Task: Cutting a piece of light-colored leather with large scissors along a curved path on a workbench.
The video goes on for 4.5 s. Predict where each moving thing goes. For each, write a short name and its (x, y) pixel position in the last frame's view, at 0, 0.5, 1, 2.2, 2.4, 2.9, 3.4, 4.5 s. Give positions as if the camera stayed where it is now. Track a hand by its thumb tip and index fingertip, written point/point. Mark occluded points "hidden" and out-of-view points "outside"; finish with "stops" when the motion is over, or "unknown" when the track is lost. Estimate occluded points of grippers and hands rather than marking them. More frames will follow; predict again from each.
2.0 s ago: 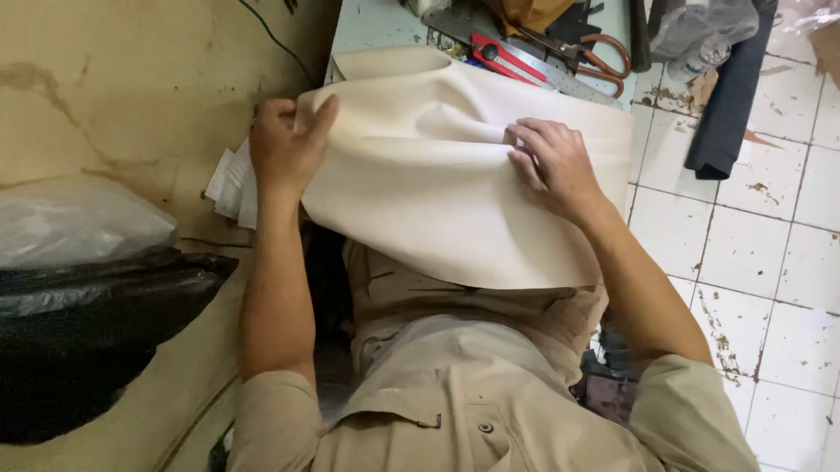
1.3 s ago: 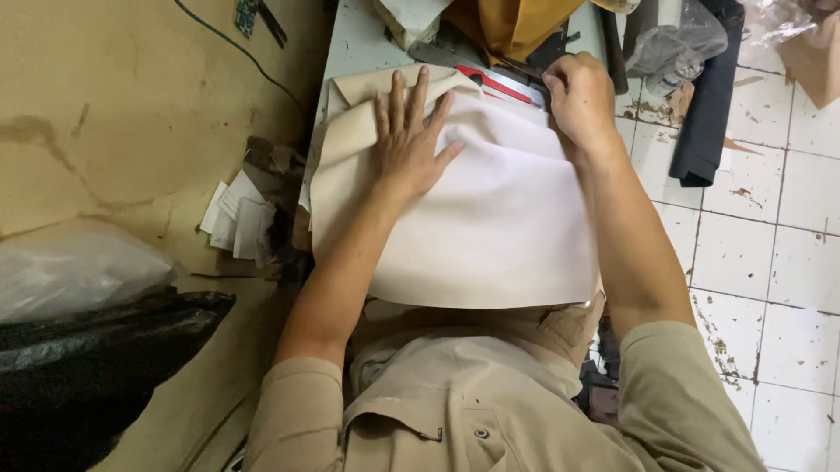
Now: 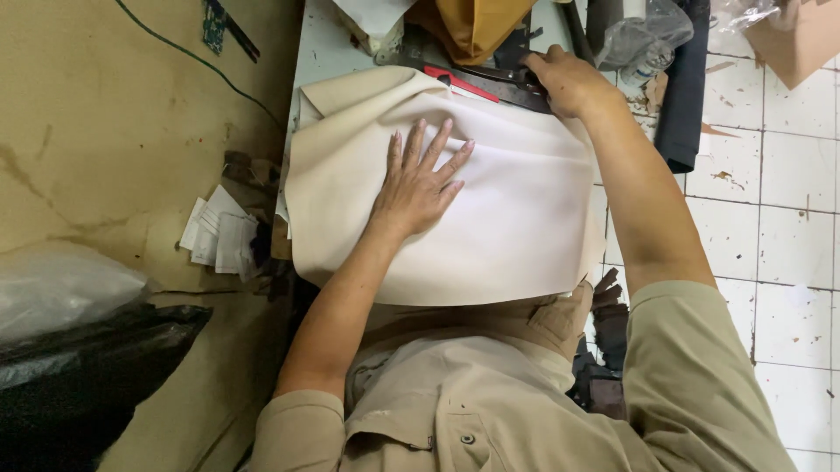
large cream leather sheet: (444, 190) (443, 193) (443, 193) (443, 193) (438, 196) (436, 210) (436, 206) (443, 208)
large scissors with reddish-brown handles: (522, 76) (529, 49) (549, 118) (563, 181) (540, 285) (537, 366) (537, 369) (521, 336)
left hand: (461, 184)/(472, 144) (462, 183)/(473, 142) (460, 184)/(472, 145) (451, 180)/(464, 148) (447, 229)/(450, 203) (453, 306)/(465, 308) (461, 300)/(472, 303) (490, 293)/(475, 273)
right hand: (559, 95)/(525, 65) (562, 50)/(518, 21) (564, 142)/(552, 111) (563, 205)/(564, 171) (553, 288)/(527, 278) (555, 379)/(513, 371) (550, 382)/(514, 385) (519, 361)/(497, 350)

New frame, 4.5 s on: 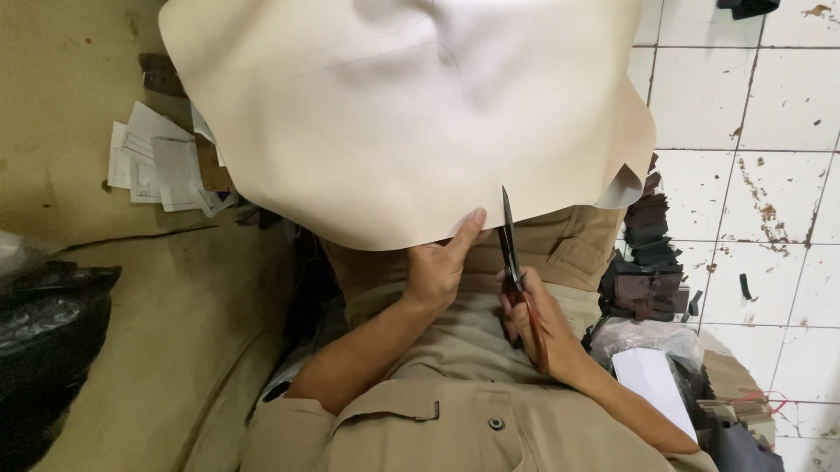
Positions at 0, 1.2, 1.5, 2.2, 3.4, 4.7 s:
large cream leather sheet: (413, 105) (410, 92) (411, 89) (413, 88) (404, 73) (401, 72)
large scissors with reddish-brown handles: (516, 278) (514, 260) (513, 256) (514, 249) (510, 209) (506, 141)
left hand: (482, 216)/(464, 191) (486, 222)/(463, 192) (486, 223)/(470, 197) (445, 223)/(427, 193) (444, 215)/(420, 180) (445, 230)/(430, 196)
right hand: (517, 303)/(495, 284) (513, 275)/(492, 265) (511, 270)/(492, 262) (513, 263)/(494, 258) (504, 220)/(489, 220) (504, 155)/(487, 161)

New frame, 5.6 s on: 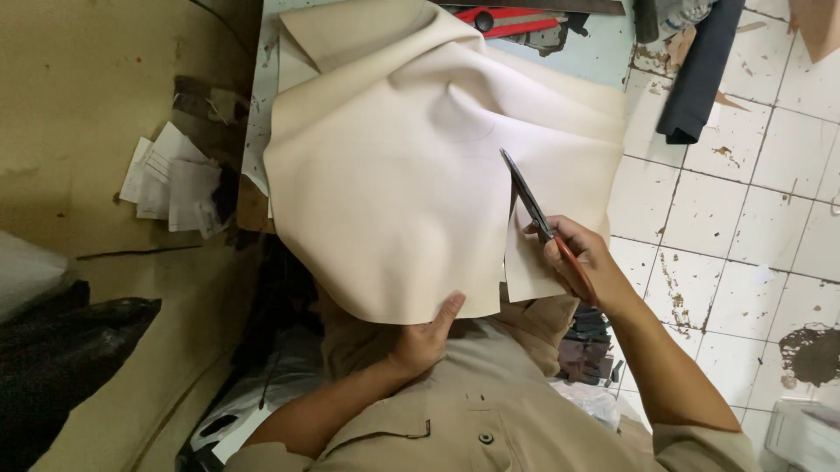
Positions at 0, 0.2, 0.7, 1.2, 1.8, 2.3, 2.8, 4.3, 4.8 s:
large cream leather sheet: (440, 160) (440, 160) (438, 159) (437, 156) (429, 155) (427, 155) (428, 156) (418, 157) (410, 156)
large scissors with reddish-brown handles: (546, 229) (550, 228) (568, 204) (581, 189) (575, 169) (577, 168) (555, 154) (497, 151) (504, 152)
left hand: (459, 300)/(441, 261) (460, 300)/(444, 263) (456, 298)/(442, 262) (460, 301)/(458, 291) (454, 298)/(451, 276) (454, 300)/(453, 290) (454, 305)/(456, 300) (427, 301)/(424, 280) (420, 302)/(421, 284)
right hand: (544, 241)/(528, 235) (549, 236)/(533, 233) (574, 218)/(558, 215) (590, 204)/(569, 198) (590, 179)/(568, 175) (588, 182)/(564, 178) (563, 169)/(544, 172) (504, 171)/(485, 159) (515, 166)/(513, 167)

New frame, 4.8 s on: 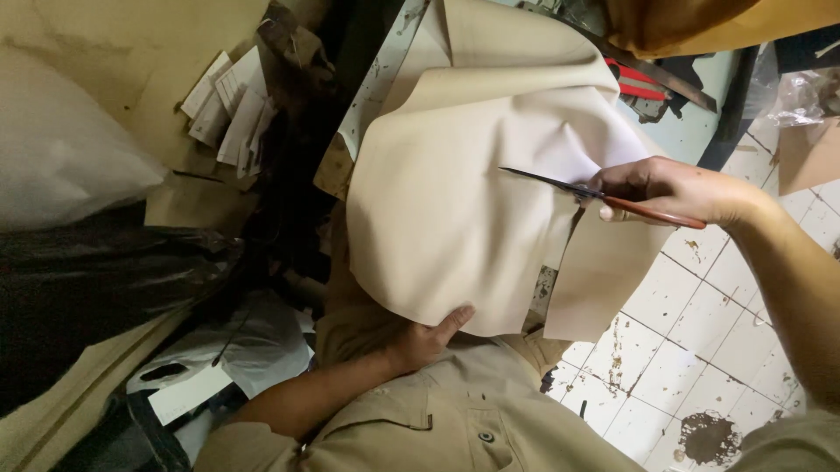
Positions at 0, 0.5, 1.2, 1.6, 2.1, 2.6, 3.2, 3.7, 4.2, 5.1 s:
large scissors with reddish-brown handles: (596, 197) (573, 189) (549, 181) (548, 182) (547, 182) (579, 191) (581, 197) (546, 192) (539, 192) (562, 202)
left hand: (472, 312)/(471, 294) (472, 313)/(473, 300) (471, 313)/(474, 298) (472, 318)/(477, 305) (471, 313)/(471, 295) (424, 317)/(446, 295) (442, 355)/(417, 290) (438, 324)/(441, 293) (441, 320)/(440, 297) (441, 316)/(441, 293)
right hand: (605, 213)/(597, 213) (577, 207)/(563, 208) (550, 200)/(537, 197) (550, 204)/(532, 199) (555, 196)/(539, 198) (589, 212)/(569, 216) (591, 216)/(570, 224) (552, 211)/(535, 213) (545, 213)/(528, 211) (571, 230)/(548, 223)

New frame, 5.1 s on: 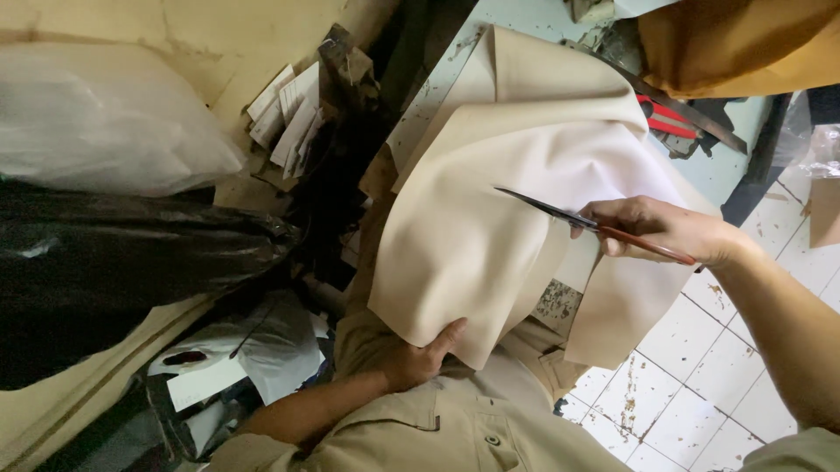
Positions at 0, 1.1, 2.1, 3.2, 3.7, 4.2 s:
large scissors with reddish-brown handles: (591, 226) (582, 228) (579, 239) (558, 235) (546, 234) (544, 238)
left hand: (464, 326)/(464, 304) (459, 180)/(427, 164) (470, 196)/(474, 126) (455, 194)/(473, 120) (451, 202)/(470, 127) (461, 207)/(472, 144)
right hand: (598, 252)/(575, 245) (587, 251)/(566, 246) (584, 263)/(559, 249) (557, 261)/(527, 243) (550, 260)/(533, 255) (543, 269)/(534, 251)

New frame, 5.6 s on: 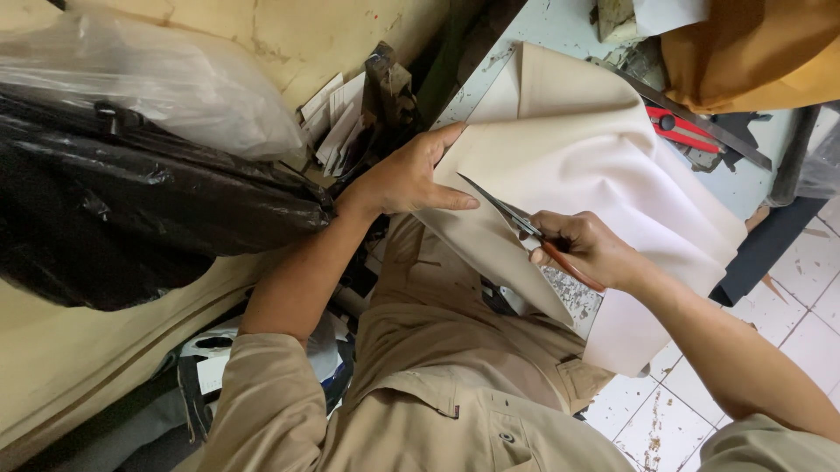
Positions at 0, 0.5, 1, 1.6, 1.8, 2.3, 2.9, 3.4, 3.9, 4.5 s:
large cream leather sheet: (577, 194) (586, 192) (738, 284) stops
large scissors with reddish-brown handles: (533, 233) (517, 227) (556, 238) (736, 278) (774, 305) (712, 281) (685, 313) (683, 305) (678, 319) (654, 316)
smaller cream leather piece: hidden hidden (500, 261) (591, 250) (638, 243) (627, 248) (598, 230) (611, 257) (595, 245) (609, 248)
left hand: (486, 207)/(500, 145) (481, 218)/(500, 144) (552, 273)/(564, 165) (536, 225)/(543, 188) (596, 227)/(581, 202) (582, 200)/(616, 193) (595, 151)/(577, 178) (609, 217)/(592, 202) (590, 189)/(576, 180) (599, 203)/(583, 197)
right hand: (531, 258)/(535, 248) (514, 253)/(518, 242) (511, 269)/(536, 227) (668, 259)/(715, 232) (713, 283)/(761, 262) (666, 269)/(693, 265) (700, 347)/(653, 284) (652, 285)/(672, 264) (693, 330)/(651, 290) (647, 353)/(622, 295)

